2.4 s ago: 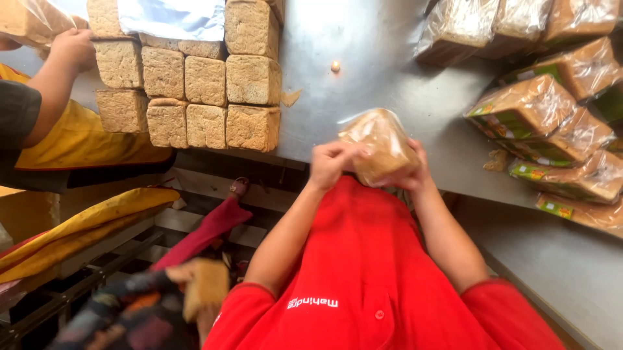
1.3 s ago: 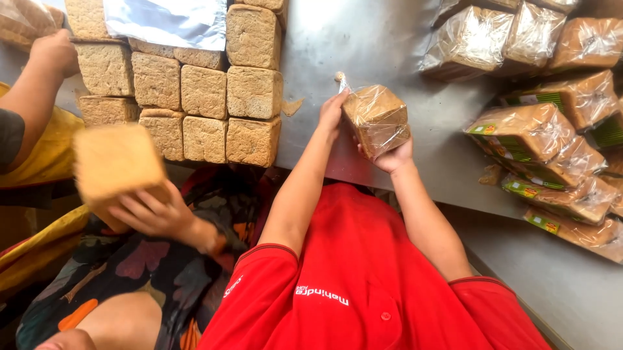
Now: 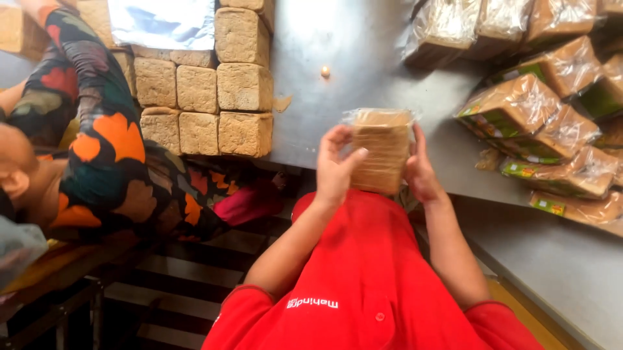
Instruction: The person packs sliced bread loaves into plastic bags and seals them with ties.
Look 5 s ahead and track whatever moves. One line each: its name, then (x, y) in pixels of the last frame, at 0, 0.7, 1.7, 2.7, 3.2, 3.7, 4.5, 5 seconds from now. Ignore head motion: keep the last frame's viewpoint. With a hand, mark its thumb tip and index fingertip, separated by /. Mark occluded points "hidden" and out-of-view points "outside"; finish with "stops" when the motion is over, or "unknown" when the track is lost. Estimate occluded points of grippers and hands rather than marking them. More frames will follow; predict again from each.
bread loaf in clear bag: (380, 151) (354, 98) (354, 103) (382, 128) (360, 93) (352, 82) (388, 109) (463, 66)
left hand: (360, 149)/(340, 125) (336, 86)/(340, 84) (341, 89)/(347, 94) (357, 112)/(360, 109) (334, 84)/(343, 83) (334, 83)/(341, 82) (358, 125)/(360, 111) (335, 128)/(342, 126)
right hand: (415, 159)/(404, 128) (386, 104)/(354, 107) (392, 102)/(365, 103) (431, 120)/(381, 113) (395, 97)/(366, 93) (389, 89)/(358, 89) (426, 122)/(397, 119) (483, 102)/(449, 80)

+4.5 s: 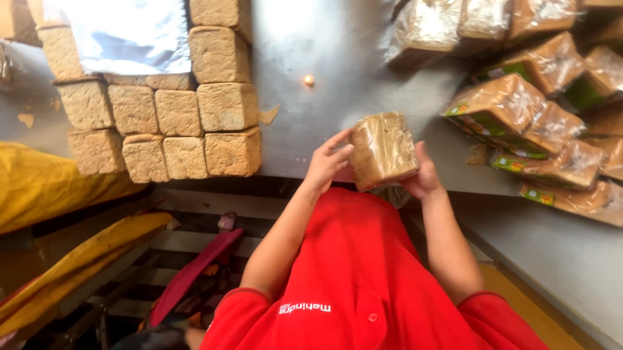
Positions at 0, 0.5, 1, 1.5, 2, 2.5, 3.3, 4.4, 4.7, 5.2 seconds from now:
bread loaf in clear bag: (384, 151) (452, 88) (455, 73) (454, 80) stops
bread loaf in clear bag: hidden hidden outside outside outside outside hidden (275, 172) (315, 177) (332, 170)
clear plastic bag: hidden hidden hidden (106, 7) (263, 122) (340, 132) (285, 123) (197, 45) (197, 45) hidden
left hand: (350, 148)/(350, 132) (326, 151)/(332, 147) (179, 63)/(175, 61) (100, 0)/(102, 6) (277, 164)/(268, 161) (290, 151)/(287, 131) (236, 123)/(244, 119) (244, 172)/(246, 164) (318, 161)/(314, 159) (316, 162)/(297, 145)
right hand: (419, 144)/(388, 139) (472, 114)/(437, 92) (471, 77)/(445, 82) (402, 124)/(386, 127) (295, 119)/(291, 104) (376, 129)/(375, 140) (365, 109)/(366, 101) (316, 174)/(325, 121) (346, 159)/(331, 149) (354, 173)/(357, 157)

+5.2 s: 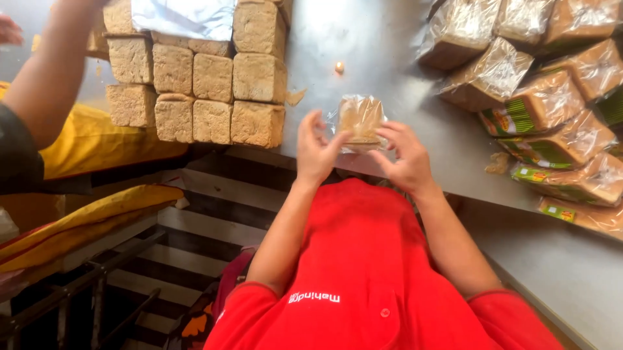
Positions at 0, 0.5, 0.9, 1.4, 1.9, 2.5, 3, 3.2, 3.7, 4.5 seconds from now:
bread loaf in clear bag: (360, 122) (361, 122) (357, 125) (358, 127) (358, 131) (359, 128) (360, 134) (364, 137) (369, 131) (356, 113)
left hand: (339, 135)/(324, 115) (335, 144)/(333, 108) (335, 145)/(333, 112) (333, 141)/(327, 110) (319, 131)/(328, 127) (361, 163)/(363, 159) (354, 131)/(358, 126) (356, 131)/(366, 114) (369, 145)/(366, 141) (345, 79)/(348, 84)
right hand: (377, 145)/(381, 130) (361, 146)/(358, 140) (356, 148)/(357, 140) (361, 150)/(365, 134) (404, 131)/(399, 129) (376, 149)/(366, 135) (370, 151)/(363, 145) (379, 144)/(365, 134) (369, 159)/(367, 146) (356, 82)/(356, 87)

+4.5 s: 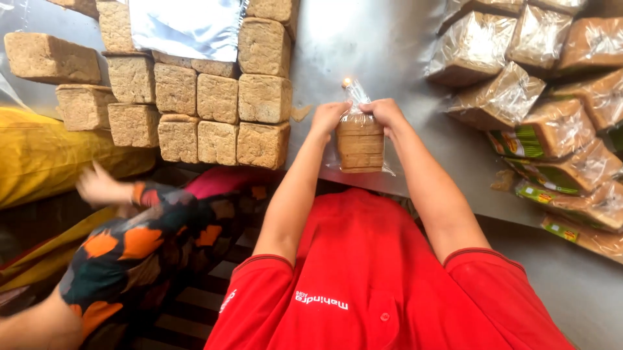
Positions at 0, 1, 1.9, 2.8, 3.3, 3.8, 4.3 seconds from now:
bread loaf in clear bag: (360, 140) (358, 138) (360, 168) (382, 139) (375, 133) (404, 158) (394, 185)
left hand: (348, 102)/(350, 106) (343, 97)/(344, 105) (347, 163)/(346, 147) (354, 112)/(358, 108) (349, 99)/(355, 104) (343, 129)/(352, 120) (369, 148)/(371, 144)
right hand: (359, 105)/(359, 110) (355, 102)/(357, 108) (397, 160)/(382, 165) (409, 131)/(381, 125) (404, 122)/(376, 118) (463, 153)/(419, 124) (430, 177)/(394, 162)

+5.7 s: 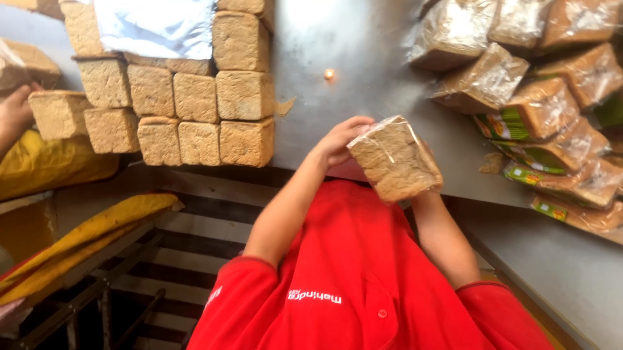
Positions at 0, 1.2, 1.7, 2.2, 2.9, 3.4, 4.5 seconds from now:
bread loaf in clear bag: (395, 159) (426, 75) (433, 84) stops
clear plastic bag: hidden hidden outside (312, 105) (433, 199) (424, 193) (247, 138)
unwrapped bread loaf: (246, 143) (246, 143) (246, 143) (246, 143) (271, 159) (310, 141) (310, 141)
left hand: (363, 126)/(370, 122) (395, 66)/(386, 44) outside (316, 163)/(312, 162) (268, 167)/(264, 151) (353, 138)/(357, 106) (208, 214)/(215, 220)
right hand: (415, 138)/(388, 130) (439, 94)/(417, 74) (418, 134)/(389, 134) (334, 117)/(331, 108) (450, 192)/(450, 187) (448, 184)/(447, 181) (268, 49)/(270, 53)

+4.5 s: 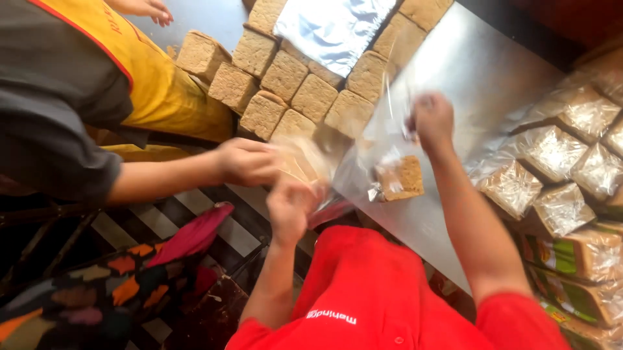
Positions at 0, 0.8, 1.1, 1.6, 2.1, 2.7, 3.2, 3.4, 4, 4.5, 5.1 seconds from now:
clear plastic bag: (368, 151) (393, 234) (281, 228) (340, 210) (386, 196) (435, 278) (473, 320) (448, 309) (462, 314) (441, 320) (411, 273)
unwrapped bread loaf: (400, 178) (400, 178) (400, 178) (400, 178) (442, 224) (458, 231) (448, 239) stops
bread loaf in open clear bag: (304, 167) (349, 173) stops
left hand: (312, 189)/(314, 197) (373, 295)/(378, 294) (303, 265)/(301, 263) (380, 224)/(375, 196) (405, 214)/(412, 195) (425, 237)/(432, 229) (408, 239)/(418, 217) (400, 244)/(405, 218) (463, 299)/(470, 296) (425, 283)/(419, 290) (408, 241)/(404, 243)
right hand: (413, 100)/(412, 104) (399, 152)/(395, 144) unknown

